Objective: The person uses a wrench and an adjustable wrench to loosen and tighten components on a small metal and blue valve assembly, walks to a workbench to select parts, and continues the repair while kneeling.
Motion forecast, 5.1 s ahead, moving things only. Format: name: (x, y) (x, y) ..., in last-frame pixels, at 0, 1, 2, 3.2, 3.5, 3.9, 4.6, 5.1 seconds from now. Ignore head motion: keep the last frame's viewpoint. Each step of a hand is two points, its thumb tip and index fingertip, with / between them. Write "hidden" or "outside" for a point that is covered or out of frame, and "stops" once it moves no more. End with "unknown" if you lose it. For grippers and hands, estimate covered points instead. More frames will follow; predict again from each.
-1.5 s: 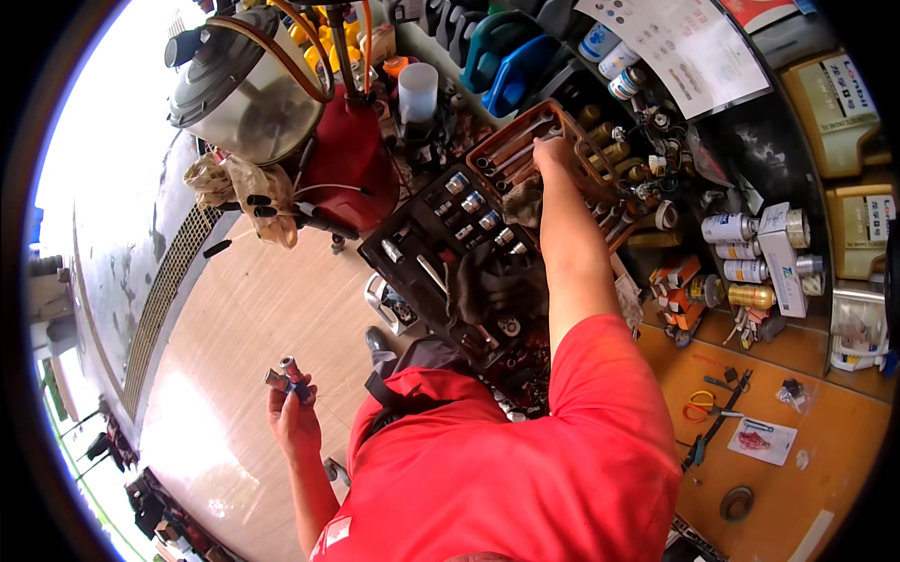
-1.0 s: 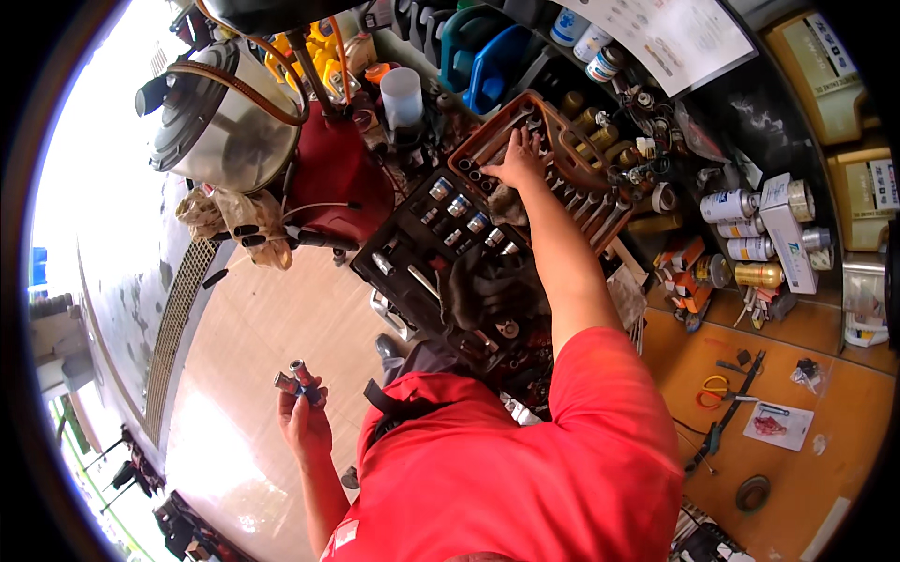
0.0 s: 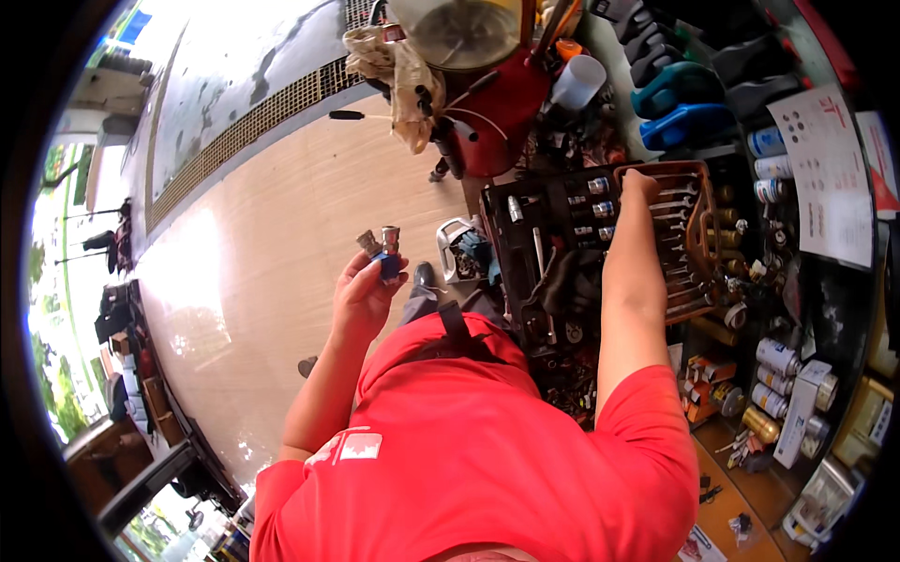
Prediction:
blue and metal Y-shaped valve assembly: (385, 256) (351, 253) (325, 258) (344, 265) (363, 260) (360, 262) (410, 255) (416, 255)
smaller silver combination wrench: (652, 180) (416, 279) (600, 221) hidden hidden hidden hidden hidden
left hand: (368, 268)/(377, 251) (343, 264)/(352, 239) (316, 268)/(326, 250) (336, 275)/(342, 253) (353, 271)/(361, 246) (352, 272)/(358, 249) (393, 261)/(407, 243) (404, 258)/(417, 246)
right hand: (619, 169)/(625, 176) (446, 314)/(436, 277) (601, 214)/(591, 218) (615, 182)/(661, 169) (610, 178)/(655, 168) (607, 171)/(654, 169) (687, 289)/(688, 294) (669, 284)/(667, 276)

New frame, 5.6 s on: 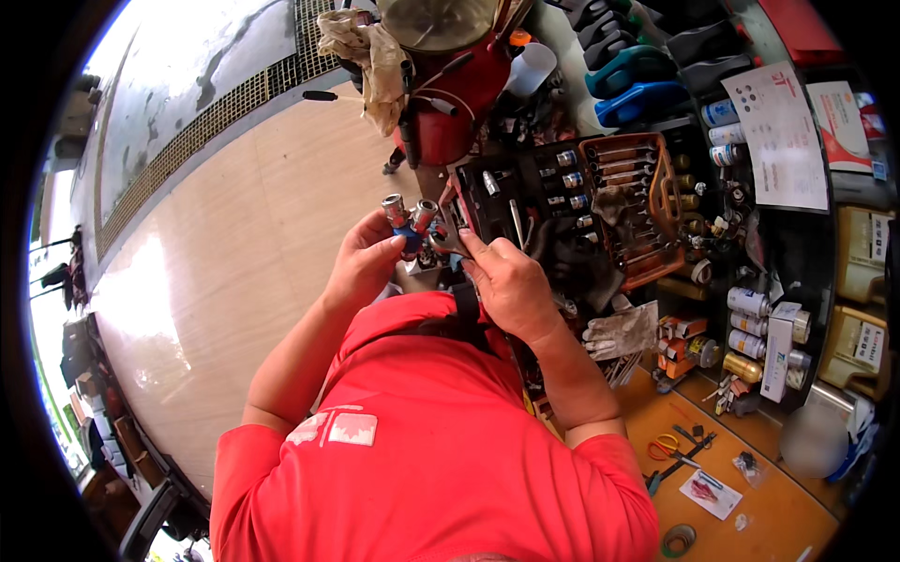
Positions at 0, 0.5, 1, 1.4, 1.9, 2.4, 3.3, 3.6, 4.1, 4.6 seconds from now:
blue and metal Y-shaped valve assembly: (409, 230) (362, 240) (321, 240) (317, 239) (324, 226) (329, 234) (335, 244) (344, 268) (288, 296) (207, 311)
large silver combination wrench: (485, 267) (450, 285) (421, 288) (412, 294) (406, 273) (399, 266) (406, 259) (385, 247) (291, 267) (203, 281)
left hand: (397, 238)/(406, 220) (357, 256)/(366, 229) (318, 256)/(328, 222) (312, 256)/(325, 216) (321, 243)/(327, 221) (331, 247)/(334, 226) (317, 238)/(337, 232) (329, 262)/(351, 253) (269, 279)/(296, 278) (193, 307)/(210, 301)
right hand: (470, 265)/(467, 233) (416, 278)/(413, 245) (375, 270)/(367, 240) (372, 276)/(361, 244) (372, 265)/(371, 234) (373, 262)/(376, 239) (389, 253)/(391, 240) (361, 245)/(364, 252) (284, 273)/(297, 283) (211, 282)/(221, 282)

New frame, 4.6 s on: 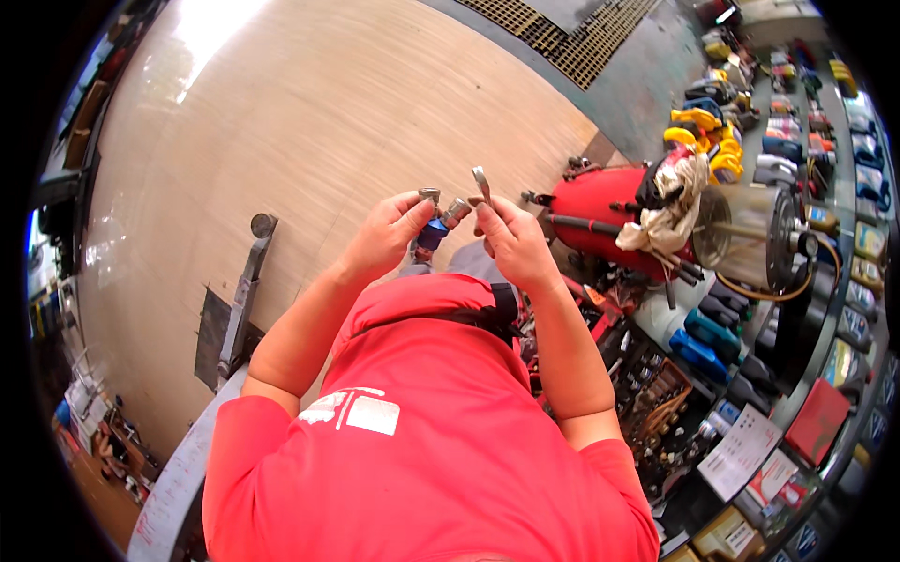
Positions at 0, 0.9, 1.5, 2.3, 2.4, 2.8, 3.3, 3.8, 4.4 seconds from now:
blue and metal Y-shaped valve assembly: (436, 225) outside outside hidden hidden hidden hidden hidden hidden
large silver combination wrench: (495, 218) outside outside hidden hidden outside outside hidden hidden
left hand: (429, 201)/(445, 216) outside outside unknown
right hand: (477, 212)/(472, 215) outside outside unknown

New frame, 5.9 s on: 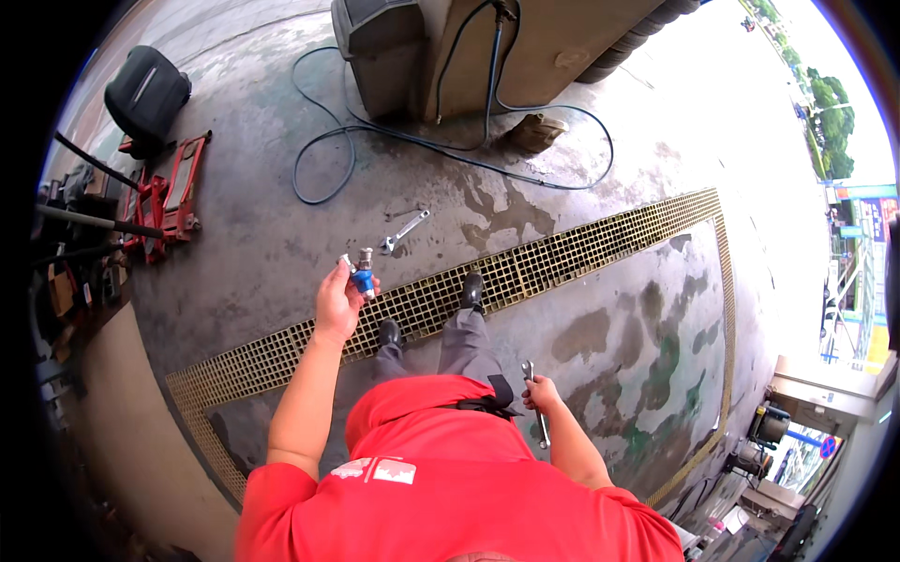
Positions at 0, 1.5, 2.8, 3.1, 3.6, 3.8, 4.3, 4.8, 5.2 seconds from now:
blue and metal Y-shaped valve assembly: (361, 275) (387, 250) (368, 258) (370, 259) stops
large silver combination wrench: (536, 405) (427, 231) (404, 242) (404, 246) (402, 254) stops
dark double open-end wrench: (402, 212) (402, 212) (387, 249) (388, 251) stops
left hand: (339, 263)/(358, 269) (376, 246)/(385, 247) (360, 256)/(365, 254) (363, 257)/(369, 255) (366, 261)/(369, 258) (378, 259)/(374, 255) stops
right hand: (527, 381)/(525, 382) (426, 235)/(429, 236) (398, 249)/(393, 247) (396, 253)/(392, 250) (395, 265)/(391, 259) (397, 265)/(389, 260) (398, 254)/(400, 253) stops

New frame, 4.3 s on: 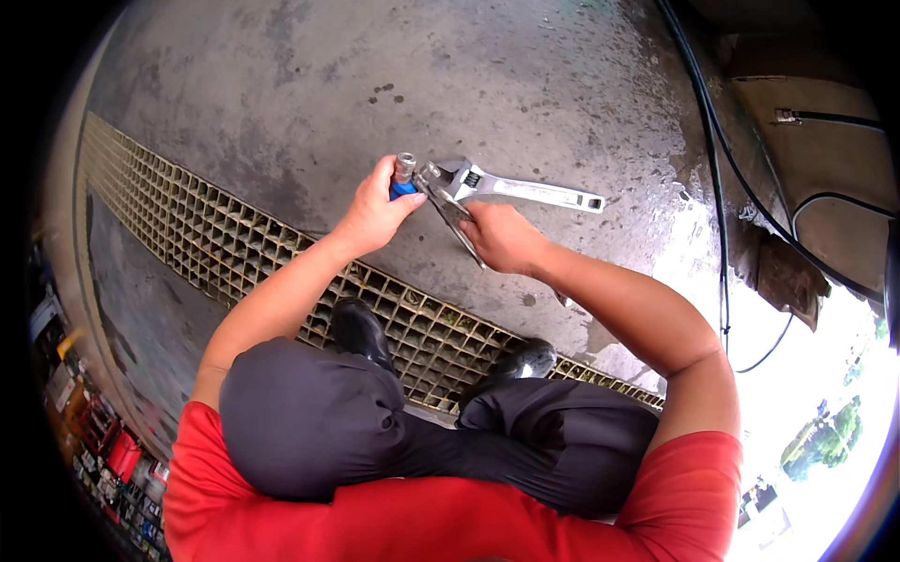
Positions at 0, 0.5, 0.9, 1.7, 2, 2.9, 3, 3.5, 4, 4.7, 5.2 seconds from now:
blue and metal Y-shaped valve assembly: (405, 181) (407, 182) (403, 189) (406, 187) (403, 188) (389, 185) (394, 187) (390, 200) (363, 184) stops
large silver combination wrench: (496, 236) (489, 236) (480, 242) (477, 238) (483, 231) (490, 212) (486, 219) (481, 248) (481, 240) (484, 232) (489, 227)
dark double open-end wrench: (451, 222) (450, 221) (446, 219) (447, 222) (446, 223) (439, 223) (442, 225) (438, 227) (421, 216) stops
left hand: (417, 196)/(409, 168) (422, 202)/(412, 170) (424, 207)/(407, 174) (424, 204)/(405, 170) (422, 202)/(408, 172) (407, 198)/(393, 170) (412, 201)/(397, 171) (409, 218)/(398, 183) (381, 196)/(368, 169) (384, 201)/(369, 174) (381, 204)/(368, 174)
right hand: (464, 226)/(471, 224) (457, 223)/(466, 220) (449, 228)/(455, 219) (449, 220)/(457, 213) (468, 223)/(466, 208) (466, 205)/(469, 196) (456, 215)/(456, 200) (447, 240)/(453, 230) (454, 223)/(465, 219) (471, 220)/(472, 212) (475, 217)/(472, 205)

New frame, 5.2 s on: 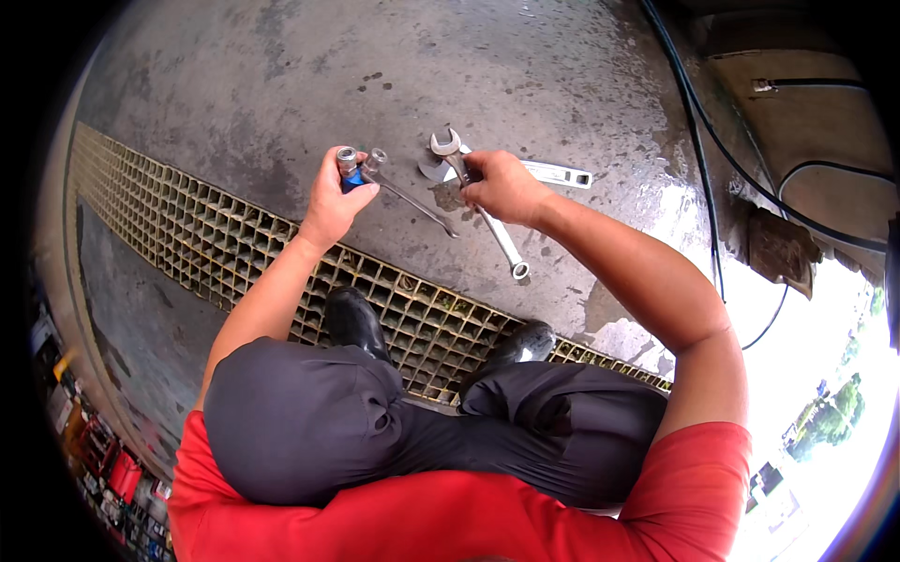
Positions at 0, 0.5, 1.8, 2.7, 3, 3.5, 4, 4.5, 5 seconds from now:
blue and metal Y-shaped valve assembly: (354, 171) (353, 173) (347, 160) (347, 161) (342, 170) (341, 168) (356, 169) (357, 175) (366, 200)
large silver combination wrench: (481, 204) (519, 138) (512, 146) (427, 221) (466, 165) (460, 185) (455, 194) (440, 203) (440, 234)
dark double open-end wrench: (415, 204) (413, 204) (426, 157) (426, 157) (421, 143) (426, 170) (404, 176) (399, 190) (404, 216)
left hand: (373, 186)/(360, 158) (367, 184)/(358, 160) (335, 144)/(351, 142) (341, 149)/(348, 142) (317, 144)/(344, 152) (320, 142)/(344, 152) (333, 142)/(359, 152) (337, 142)/(359, 163) (347, 167)/(371, 189)
right hand: (466, 194)/(462, 184) (496, 138)/(488, 131) (488, 141)/(485, 127) (401, 205)/(410, 193) (433, 172)/(438, 152) (434, 189)/(438, 177) (423, 198)/(405, 170) (412, 212)/(389, 173) (416, 238)/(394, 202)

